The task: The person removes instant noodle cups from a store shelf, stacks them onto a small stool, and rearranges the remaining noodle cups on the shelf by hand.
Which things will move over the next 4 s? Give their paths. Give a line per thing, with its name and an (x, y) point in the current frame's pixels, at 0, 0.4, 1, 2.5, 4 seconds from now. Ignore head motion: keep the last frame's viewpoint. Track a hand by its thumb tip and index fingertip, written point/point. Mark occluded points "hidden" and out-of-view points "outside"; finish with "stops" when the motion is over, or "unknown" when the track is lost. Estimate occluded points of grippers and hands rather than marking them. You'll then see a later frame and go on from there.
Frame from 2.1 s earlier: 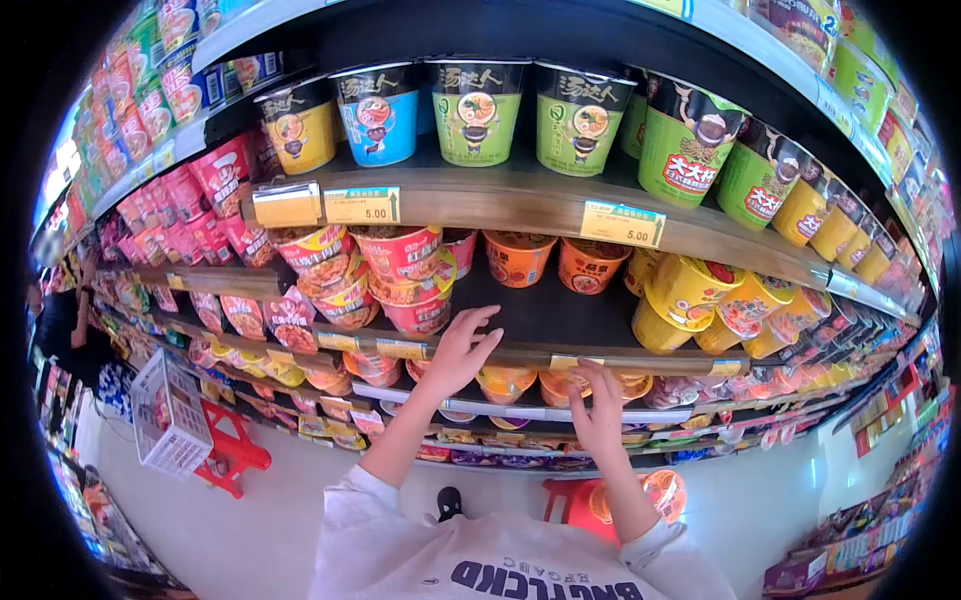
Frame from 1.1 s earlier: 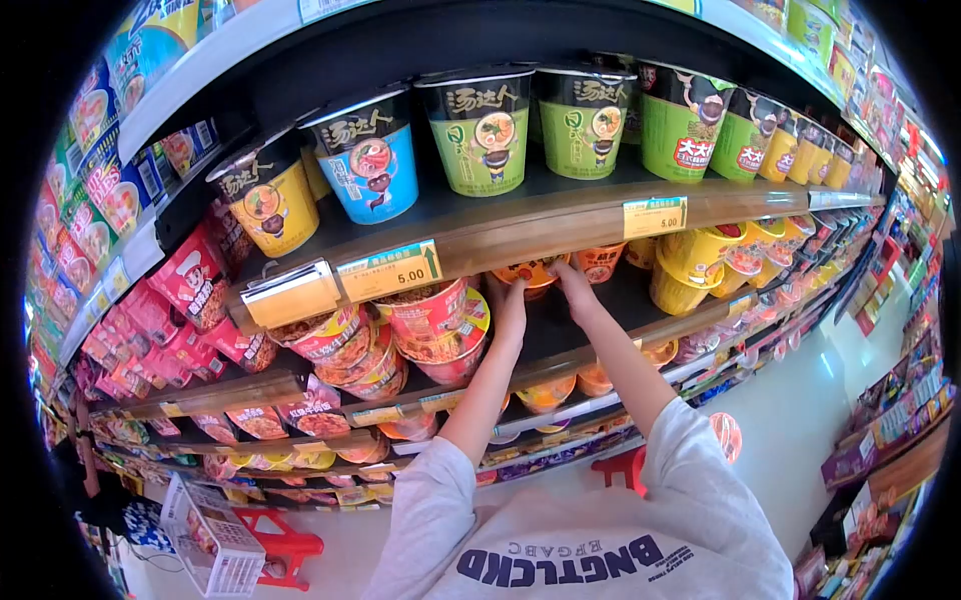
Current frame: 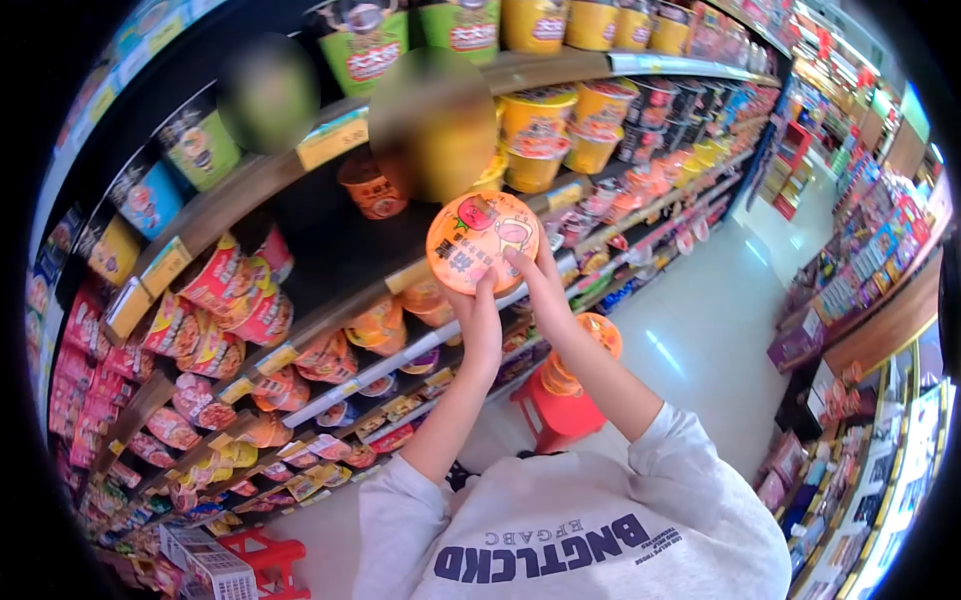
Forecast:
orange instant noodle cup: (482, 243) (605, 279) (604, 327) stops
left hand: (488, 268)/(454, 253) (594, 295)/(572, 272) (587, 337)/(573, 323) (584, 329)/(575, 317) (329, 208)/(339, 194)
right hand: (509, 249)/(523, 212) (621, 289)/(629, 264) (625, 330)/(626, 321) (624, 327)/(622, 317) (463, 255)/(457, 236)

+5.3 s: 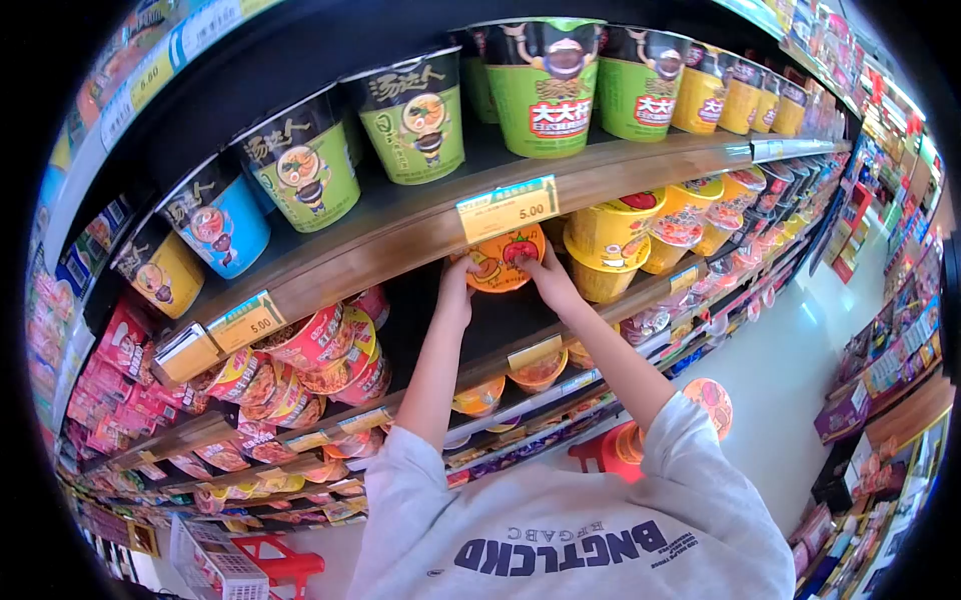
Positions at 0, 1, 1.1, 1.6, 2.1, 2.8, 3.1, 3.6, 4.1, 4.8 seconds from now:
orange instant noodle cup: (503, 259) (723, 374) (735, 377) (729, 392) (731, 395) (679, 365) (578, 347) (448, 306) (441, 310) (432, 280)
left hand: (476, 265)/(472, 247) (712, 380)/(698, 354) (724, 381)/(713, 358) (720, 396)/(708, 372) (723, 402)/(703, 382) (676, 382)/(649, 349) (575, 365)/(537, 334) (430, 311)/(406, 295) (422, 296)/(410, 290) (459, 299)/(411, 282)
right hand: (522, 255)/(526, 234) (745, 370)/(749, 352) (759, 374)/(760, 355) (753, 392)/(750, 375) (754, 394)/(746, 387) (711, 363)/(700, 350) (614, 353)/(613, 319) (467, 325)/(474, 274) (453, 273)/(461, 292) (494, 294)/(486, 277)

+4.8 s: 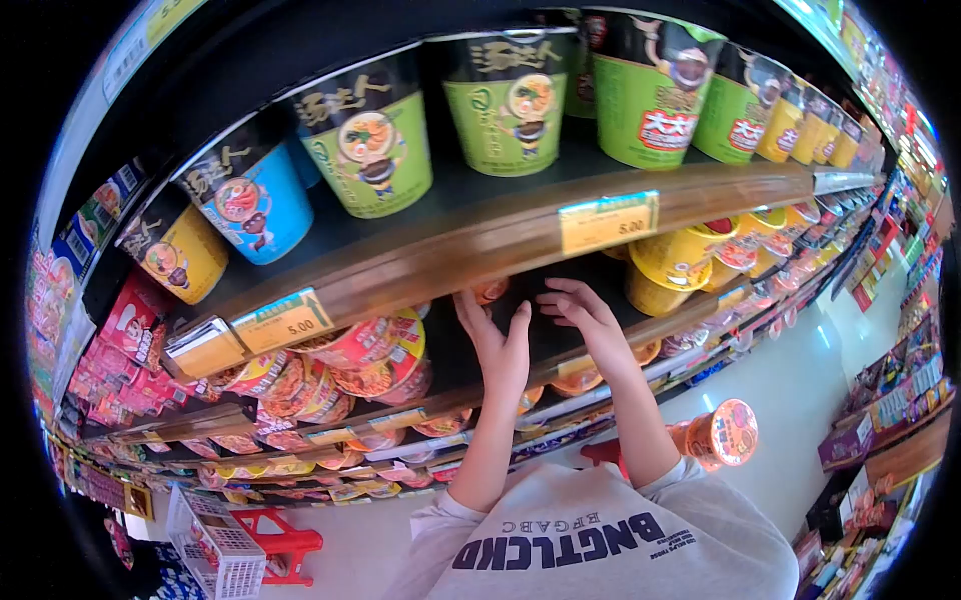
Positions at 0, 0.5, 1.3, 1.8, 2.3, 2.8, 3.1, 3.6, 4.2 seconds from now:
orange instant noodle cup: (728, 433) (728, 433) (727, 430) (738, 409) (654, 378) (595, 288) (578, 279) (565, 265) (563, 256)
left hand: (523, 304)/(468, 280) (696, 404)/(668, 365) (706, 432)/(698, 417) (726, 430)/(712, 404) (641, 419)/(596, 383) (580, 325)/(538, 285) (574, 314)/(535, 277) (572, 275)/(561, 250) (632, 310)/(608, 281)
right hand: (562, 303)/(551, 282) (727, 401)/(715, 390) (745, 449)/(751, 433) (757, 431)/(761, 408) (691, 427)/(705, 367) (643, 344)/(643, 284) (615, 321)/(615, 281) (602, 268)/(588, 251) (669, 315)/(644, 303)

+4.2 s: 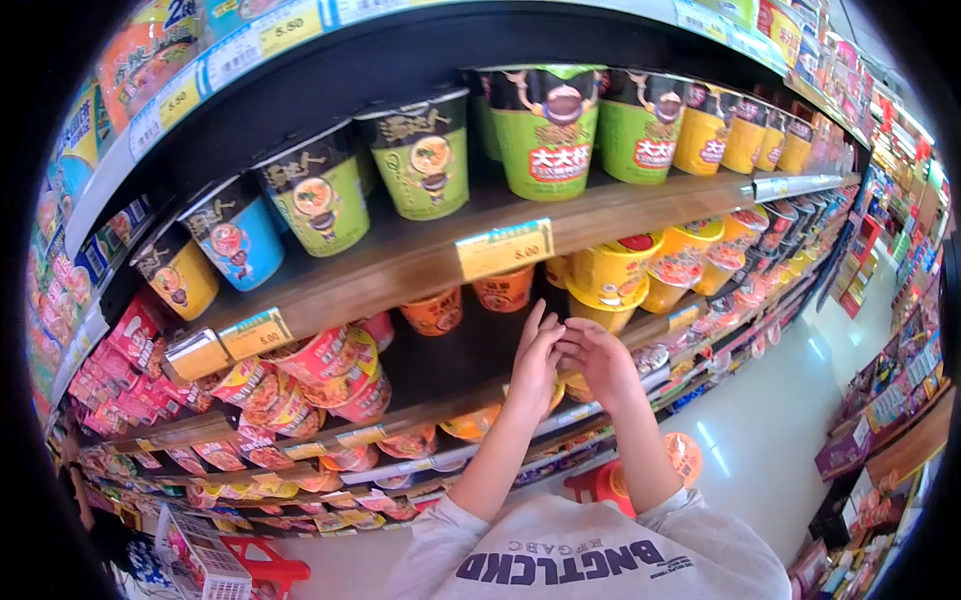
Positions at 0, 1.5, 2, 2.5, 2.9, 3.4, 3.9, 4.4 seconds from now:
orange instant noodle cup: (680, 457) (679, 448) (653, 370) (489, 362) (436, 343) (429, 349) (423, 342) (424, 343)
left hand: (554, 328)/(540, 306) (671, 460)/(665, 440) (643, 419)/(597, 367) (487, 409)/(428, 367) (435, 383)/(389, 354) (434, 380)/(382, 355) (472, 364)/(422, 330) (470, 349)/(440, 325)
right hand: (592, 331)/(570, 322) (701, 451)/(703, 444) (683, 432)/(707, 375) (534, 423)/(551, 355) (467, 386)/(487, 332) (451, 389)/(474, 333) (489, 400)/(506, 351) (620, 426)/(627, 398)

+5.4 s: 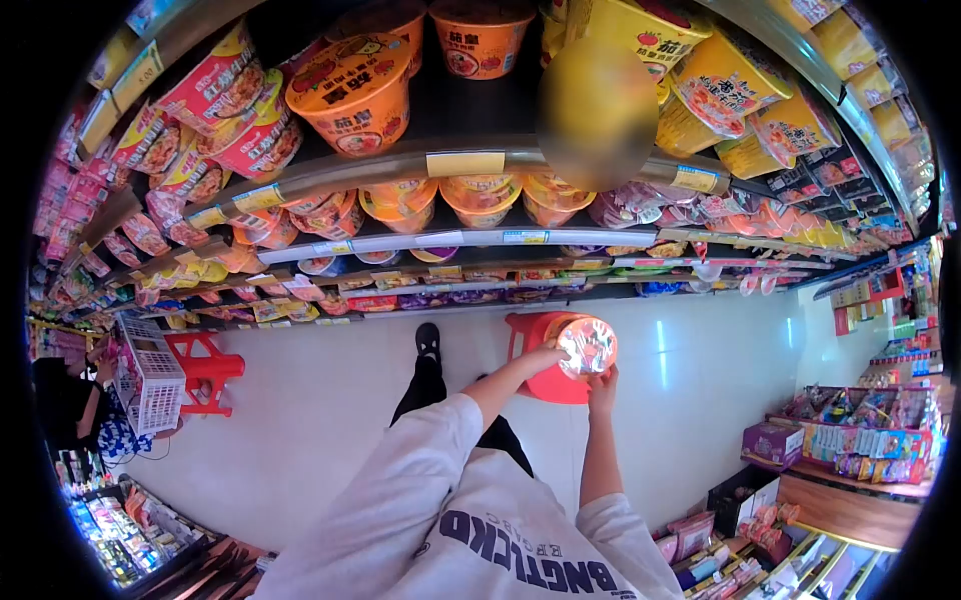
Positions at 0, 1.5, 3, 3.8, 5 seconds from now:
orange instant noodle cup: (586, 346) (484, 68) (452, 68) (454, 77) (456, 76)
left hand: (570, 357)/(565, 343) (462, 132)/(421, 77) (383, 106)/(365, 48) (391, 95)/(359, 43) (377, 113)/(360, 47)
right hand: (592, 373)/(611, 360) (524, 133)/(584, 78) (421, 100)/(432, 38) (428, 100)/(435, 41) (433, 96)/(432, 43)

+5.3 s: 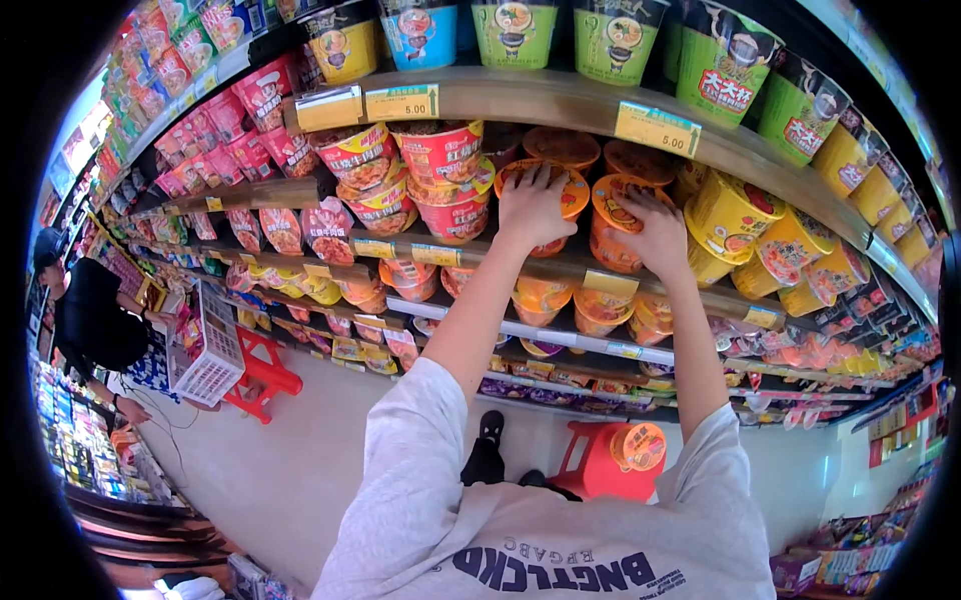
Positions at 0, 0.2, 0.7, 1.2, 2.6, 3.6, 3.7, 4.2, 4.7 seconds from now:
orange instant noodle cup: (640, 447) (640, 447) (640, 447) (640, 447) (569, 365) (559, 196) (559, 183) (547, 176) (548, 178)
left hand: (566, 227)/(562, 170) (567, 229)/(565, 173) (579, 414)/(596, 388) (591, 466)/(587, 459) (529, 390)/(528, 352) (554, 262)/(498, 194) (551, 242)/(496, 175) (540, 192)/(492, 148) (548, 248)/(499, 202)
right hand: (610, 232)/(618, 193) (610, 234)/(620, 198) (620, 427)/(637, 401) (642, 490)/(659, 488) (590, 403)/(601, 390) (580, 277)/(623, 219) (574, 257)/(619, 201) (555, 219)/(599, 172) (586, 262)/(611, 230)

